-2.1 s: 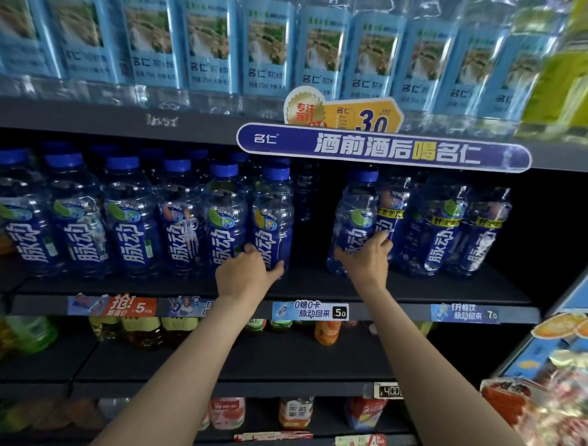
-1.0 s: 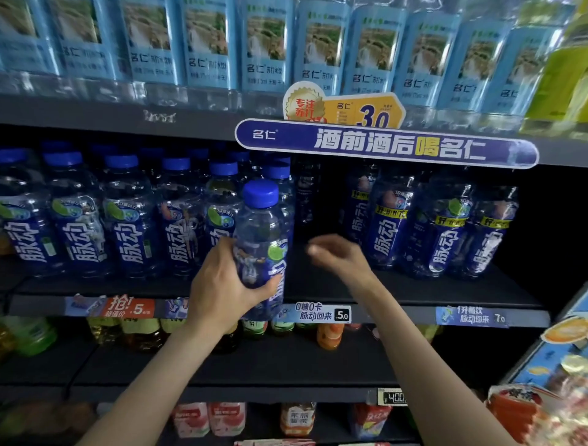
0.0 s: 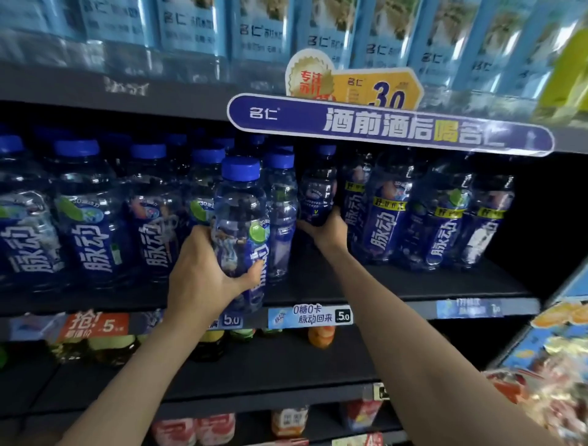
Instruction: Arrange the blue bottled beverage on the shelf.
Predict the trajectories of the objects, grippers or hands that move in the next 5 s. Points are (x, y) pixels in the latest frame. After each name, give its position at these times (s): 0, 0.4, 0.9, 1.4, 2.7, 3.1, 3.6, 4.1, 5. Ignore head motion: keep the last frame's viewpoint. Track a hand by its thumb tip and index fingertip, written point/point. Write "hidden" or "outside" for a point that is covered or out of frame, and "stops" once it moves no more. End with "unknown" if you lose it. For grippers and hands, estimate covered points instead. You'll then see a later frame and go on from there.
small blue drink bottle with lime label: (241, 235) (242, 235) (241, 238) (275, 244) (323, 223) (319, 219) (323, 219) stops
small blue drink bottle with peach label: (319, 189) (318, 203) (318, 201) (318, 202) (314, 173) hidden hidden hidden hidden
small blue drink bottle with lime label: (204, 198) (204, 198) (204, 198) (204, 198) (204, 198) (204, 198) (204, 198) (203, 218) (212, 214)
left hand: (260, 264)/(219, 239) (260, 265)/(218, 239) (260, 265)/(218, 236) (294, 268)/(247, 245) (283, 263)/(249, 232) (292, 261)/(244, 245) (287, 264)/(245, 240) (224, 262)/(189, 244) (239, 263)/(195, 255)
right hand: (296, 222)/(325, 212) (299, 244)/(325, 221) (300, 241)/(331, 225) (302, 244)/(331, 226) (312, 269)/(332, 238) (296, 262)/(337, 237) (304, 259)/(347, 232) (257, 262)/(295, 246) (255, 258)/(293, 247)

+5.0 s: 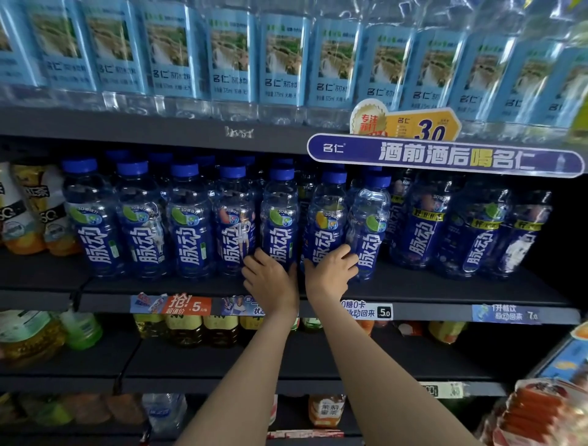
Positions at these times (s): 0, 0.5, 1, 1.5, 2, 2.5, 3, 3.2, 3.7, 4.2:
small blue drink bottle with lime label: (367, 227) (367, 227) (367, 227) (368, 226) (406, 224) stops
small blue drink bottle with yellow fruit label: (327, 223) (326, 226) (326, 224) (325, 222) (368, 224) stops
small blue drink bottle with lime label: hidden hidden hidden hidden (330, 213) (328, 211) (318, 209) (318, 207) (318, 210) (319, 226)
left hand: (294, 262)/(259, 253) (287, 265)/(264, 247) (281, 257)/(260, 238) (328, 260)/(298, 234) (364, 259)/(344, 249) (294, 246)/(259, 219) (286, 254)/(263, 225) (286, 252)/(267, 225) (285, 257)/(266, 232) (280, 255)/(263, 229)
right hand: (307, 258)/(340, 250) (307, 260)/(340, 248) (309, 261)/(344, 246) (340, 255)/(386, 239) (383, 256)/(416, 247) (306, 235)/(331, 229) (303, 233)/(326, 227) (304, 231)/(329, 222) (301, 234)/(330, 225) (300, 250)/(335, 241)

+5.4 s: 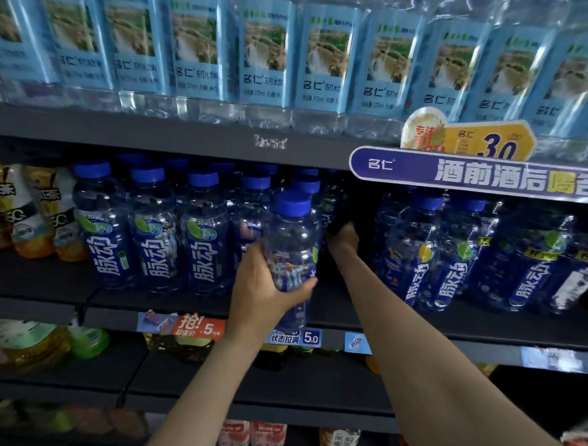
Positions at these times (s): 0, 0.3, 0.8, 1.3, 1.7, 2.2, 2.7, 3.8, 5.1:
small blue drink bottle with lime label: (290, 262) (296, 260) (296, 260) (343, 257) (349, 232) (348, 232) (346, 229) (352, 243) (294, 255)
small blue drink bottle with lime label: (308, 195) (308, 195) (308, 195) (308, 195) (303, 235) (303, 234) (307, 234) (303, 236) (305, 188)
small blue drink bottle with lime label: (332, 210) (335, 210) (338, 213) (342, 189) hidden hidden hidden hidden (340, 211)
left hand: (315, 281)/(278, 240) (321, 282)/(282, 239) (320, 280)/(285, 241) (362, 277)/(320, 241) (304, 275)/(279, 249) (312, 272)/(278, 254) (318, 273)/(280, 257) (312, 276)/(279, 255) (311, 281)/(287, 252)
right hand: (321, 230)/(340, 226) (326, 231)/(341, 224) (331, 234)/(342, 224) (328, 318)/(335, 283) (328, 264)/(354, 252) (324, 266)/(358, 249) (324, 263)/(353, 250) (324, 273)/(360, 259) (320, 235)/(349, 231)

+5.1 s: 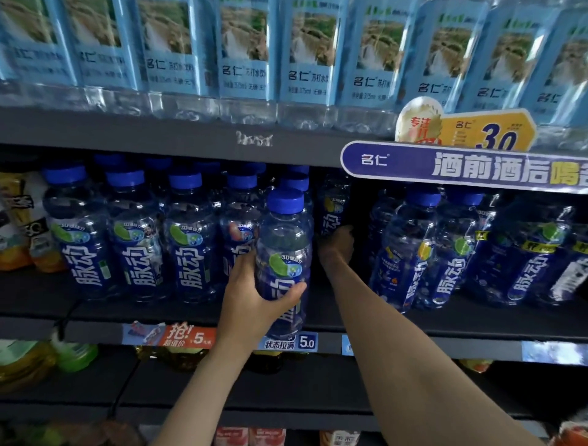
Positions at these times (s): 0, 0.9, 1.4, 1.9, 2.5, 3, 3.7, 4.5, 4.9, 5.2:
small blue drink bottle with yellow fruit label: (408, 252) (408, 252) (408, 252) (408, 252) (403, 249) (383, 265) (343, 269) (421, 272) (403, 255) (400, 249)
small blue drink bottle with peach label: (382, 221) (382, 221) (382, 221) (382, 221) (382, 221) (382, 221) (387, 221) (386, 205) hidden hidden
small blue drink bottle with lime label: (283, 264) (338, 254) (337, 239) (336, 239) (337, 239) stops
small blue drink bottle with lime label: (296, 188) (296, 188) (292, 235) stops
left hand: (305, 286)/(279, 256) (361, 271)/(317, 250) (309, 280)/(265, 254) (297, 285)/(270, 275) (342, 278)/(316, 255) (392, 278)/(350, 243) (357, 275)/(326, 239) (431, 274)/(376, 238) (379, 277)/(359, 242) (349, 271)/(324, 250)
right hand: (314, 235)/(343, 229) (327, 305)/(341, 272) (315, 280)/(353, 259) (314, 278)/(351, 259) (378, 275)/(425, 247) (362, 292)/(386, 269) (364, 255)/(395, 247) (393, 322)/(394, 282) (369, 295)/(393, 282) (362, 287)/(389, 272)

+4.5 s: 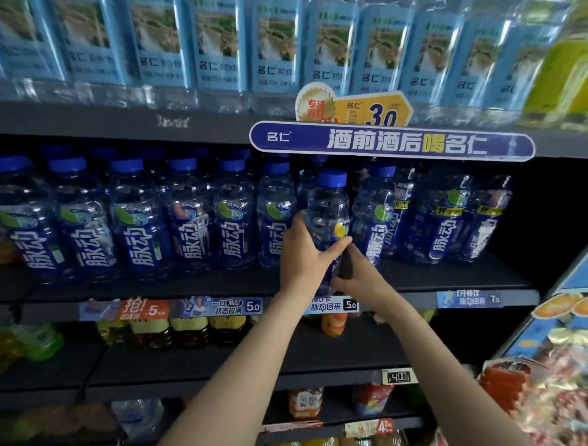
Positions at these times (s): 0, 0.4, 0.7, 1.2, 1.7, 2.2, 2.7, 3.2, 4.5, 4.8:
small blue drink bottle with lime label: (374, 217) (374, 217) (374, 217) (374, 217) (374, 217) (375, 213) (325, 215) (318, 213) stops
small blue drink bottle with yellow fruit label: (328, 230) (321, 219) (319, 215) (313, 201) (310, 198) (301, 193) (301, 193) (301, 193) hidden hidden
large blue drink bottle with peach label: (401, 206) (401, 206) (401, 206) (401, 206) (401, 206) (401, 206) (401, 206) (401, 206) (387, 208) (374, 207)
left hand: (350, 236)/(308, 210) (311, 243)/(294, 215) (285, 240)/(263, 223) (279, 264)/(261, 249) (278, 265)/(262, 249) (277, 262)/(262, 252) (276, 262)/(259, 250) (285, 252)/(260, 253) (310, 259)/(299, 251) (316, 259)/(306, 248)
right hand: (325, 281)/(329, 248) (308, 262)/(330, 249) (303, 256)/(328, 242) (299, 239)/(331, 219) (305, 239)/(327, 222) (349, 224)/(369, 200) (303, 245)/(340, 225) (303, 256)/(333, 231) (360, 232)/(394, 227) (348, 233)/(383, 226)

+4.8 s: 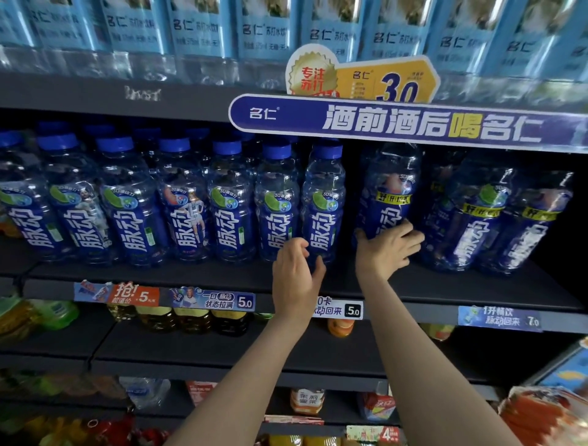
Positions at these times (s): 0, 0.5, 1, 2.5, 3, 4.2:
small blue drink bottle with lime label: (323, 204) (323, 204) (323, 204) (326, 202) (323, 203) (284, 208)
small blue drink bottle with lime label: (277, 203) (277, 203) (277, 203) (280, 206) (278, 204) (256, 207)
large blue drink bottle with peach label: (389, 202) (395, 204) (400, 203) (401, 210) stops
large blue drink bottle with lime label: (472, 214) (469, 213) (456, 210) (458, 215) stops
left hand: (318, 256)/(307, 244) (387, 268)/(390, 237) (389, 264)/(393, 236) (299, 249)/(279, 230) (282, 248)/(256, 237) (185, 265)/(195, 233)
right hand: (359, 230)/(401, 224) (439, 239)/(492, 225) (427, 236)/(473, 227) (310, 240)/(347, 212) (303, 246)/(334, 231) (218, 227)/(250, 223)

